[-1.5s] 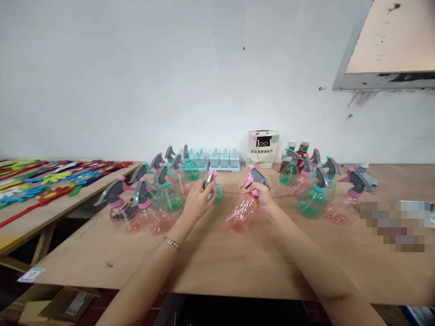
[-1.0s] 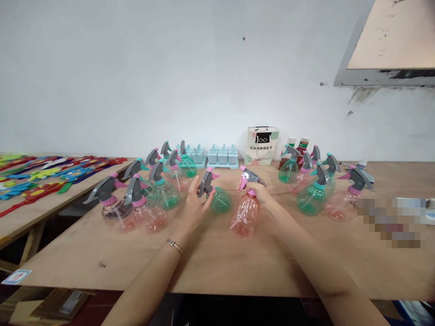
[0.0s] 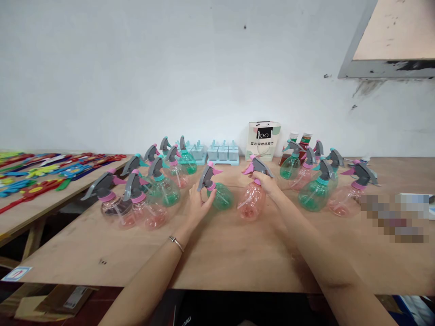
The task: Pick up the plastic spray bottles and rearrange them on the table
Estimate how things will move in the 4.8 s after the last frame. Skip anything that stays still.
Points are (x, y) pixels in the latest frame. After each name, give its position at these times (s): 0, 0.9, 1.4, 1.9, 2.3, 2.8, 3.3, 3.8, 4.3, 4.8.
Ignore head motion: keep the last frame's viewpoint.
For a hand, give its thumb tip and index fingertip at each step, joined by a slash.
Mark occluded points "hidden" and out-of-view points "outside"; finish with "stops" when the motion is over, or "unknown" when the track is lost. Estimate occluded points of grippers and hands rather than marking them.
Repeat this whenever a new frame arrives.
pink spray bottle: (253, 194) (273, 163) (272, 162) (267, 163) stops
green spray bottle with pink collar: (219, 191) (219, 193) (219, 192) (222, 193) (234, 194) (245, 196) (243, 197) stops
pink spray bottle: (147, 207) (147, 207) (147, 207) (147, 207) (147, 207) (154, 207) (196, 205) (203, 202) stops
right hand: (251, 174)/(247, 171) (263, 168)/(280, 162) (262, 167)/(275, 159) (211, 206)/(219, 172) (234, 180)/(233, 172) (248, 174)/(244, 167) (245, 167)/(244, 170) (245, 170)/(242, 169) (250, 166)/(243, 169) (248, 167)/(242, 172)

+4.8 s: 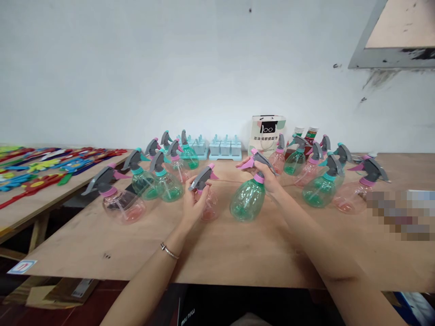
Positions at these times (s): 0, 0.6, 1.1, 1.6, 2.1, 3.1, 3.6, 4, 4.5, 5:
green spray bottle with pink collar: (249, 194) (278, 178) (284, 174) (286, 170) stops
pink spray bottle: (205, 197) (207, 198) (207, 198) (213, 195) (230, 201) (255, 200) (254, 200) (254, 196) stops
pale green spray bottle with teal collar: (167, 182) (167, 182) (167, 182) (167, 182) (167, 182) (206, 190) stops
left hand: (207, 186)/(202, 177) (206, 186)/(202, 178) (207, 187)/(205, 181) (217, 191)/(214, 185) (235, 218)/(231, 193) (212, 188)/(202, 176) (211, 188)/(206, 176) stops
right hand: (254, 162)/(247, 167) (275, 152)/(276, 158) (284, 156)/(287, 157) (262, 170)/(272, 155) (219, 201)/(227, 169) (251, 174)/(239, 165) (255, 175)/(248, 169) (257, 171)/(252, 167) (255, 171)/(251, 166) (251, 171)/(246, 166)

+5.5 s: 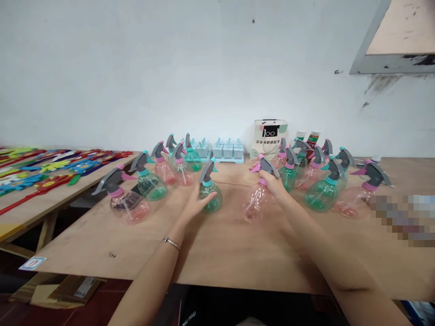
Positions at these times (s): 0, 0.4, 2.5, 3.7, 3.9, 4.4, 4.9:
pink spray bottle: (258, 197) (297, 195) (300, 191) stops
pale green spray bottle with teal collar: (210, 193) (210, 193) (245, 202) (245, 203) (248, 209) (248, 204) (250, 179)
pink spray bottle: (184, 169) (184, 169) hidden (210, 188) stops
right hand: (257, 174)/(253, 170) (298, 176)/(298, 171) (242, 177)/(238, 175) (241, 169)/(239, 172) (240, 170)/(240, 177) (239, 171)/(241, 180) (243, 176)/(253, 165)

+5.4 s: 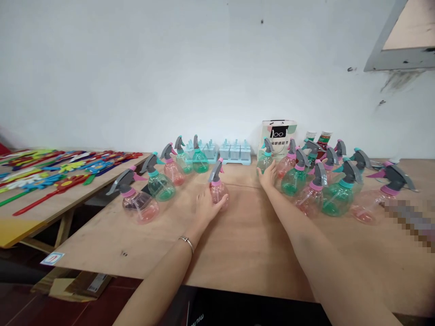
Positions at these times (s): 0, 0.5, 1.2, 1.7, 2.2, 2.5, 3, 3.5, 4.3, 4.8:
pink spray bottle: (218, 187) (218, 188) (246, 196) (247, 194) (254, 198) (254, 199) (258, 205) stops
green spray bottle with teal collar: (199, 158) (199, 158) (199, 158) (203, 159) (205, 185) (213, 209) (213, 204) (227, 192) stops
left hand: (224, 195)/(212, 183) (227, 198)/(213, 182) (207, 167)/(205, 161) (204, 154)/(202, 144) (200, 169)/(202, 169) (204, 193)/(204, 188) (221, 200)/(211, 183) (235, 203)/(221, 186) (235, 200)/(223, 184) (235, 200)/(223, 184)
right hand: (259, 168)/(275, 161) (244, 171)/(257, 158) (235, 187)/(235, 176) (239, 179)/(238, 173) (247, 173)/(239, 166) (249, 175)/(239, 162) (247, 167)/(244, 167) (248, 166)/(245, 171) (256, 161)/(250, 167) (259, 159)/(251, 165)

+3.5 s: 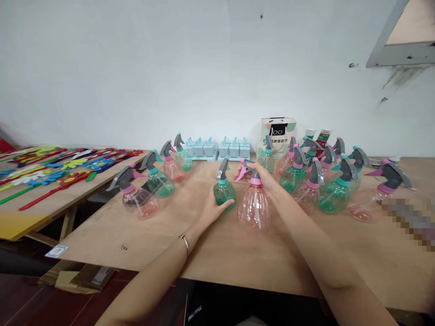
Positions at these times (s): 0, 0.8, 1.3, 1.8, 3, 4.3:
pink spray bottle: (253, 202) (250, 199) (250, 200) (247, 202) (268, 173) (267, 168)
green spray bottle with teal collar: (224, 188) (225, 186) (224, 185) hidden (224, 186) (237, 194)
right hand: (245, 163)/(242, 168) (253, 158)/(247, 164) (256, 156)/(248, 162) (252, 156)/(243, 163) (265, 167)/(274, 157) (229, 182)/(236, 161)

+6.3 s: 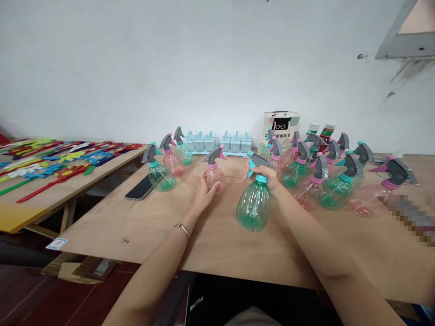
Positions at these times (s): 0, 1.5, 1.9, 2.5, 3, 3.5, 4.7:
green spray bottle with teal collar: (254, 201) (279, 184) (279, 184) (282, 179) stops
pink spray bottle: hidden hidden hidden (243, 189) (246, 194) (241, 198) (246, 198)
pale green spray bottle with teal collar: (160, 173) (160, 173) (160, 173) (160, 173) (159, 173) (212, 178) (213, 179)
right hand: (250, 168)/(243, 170) (280, 162)/(283, 168) (277, 167)/(297, 154) (232, 175)/(243, 156) (245, 169)/(242, 168) (240, 166)/(238, 167) (248, 154)/(246, 161)

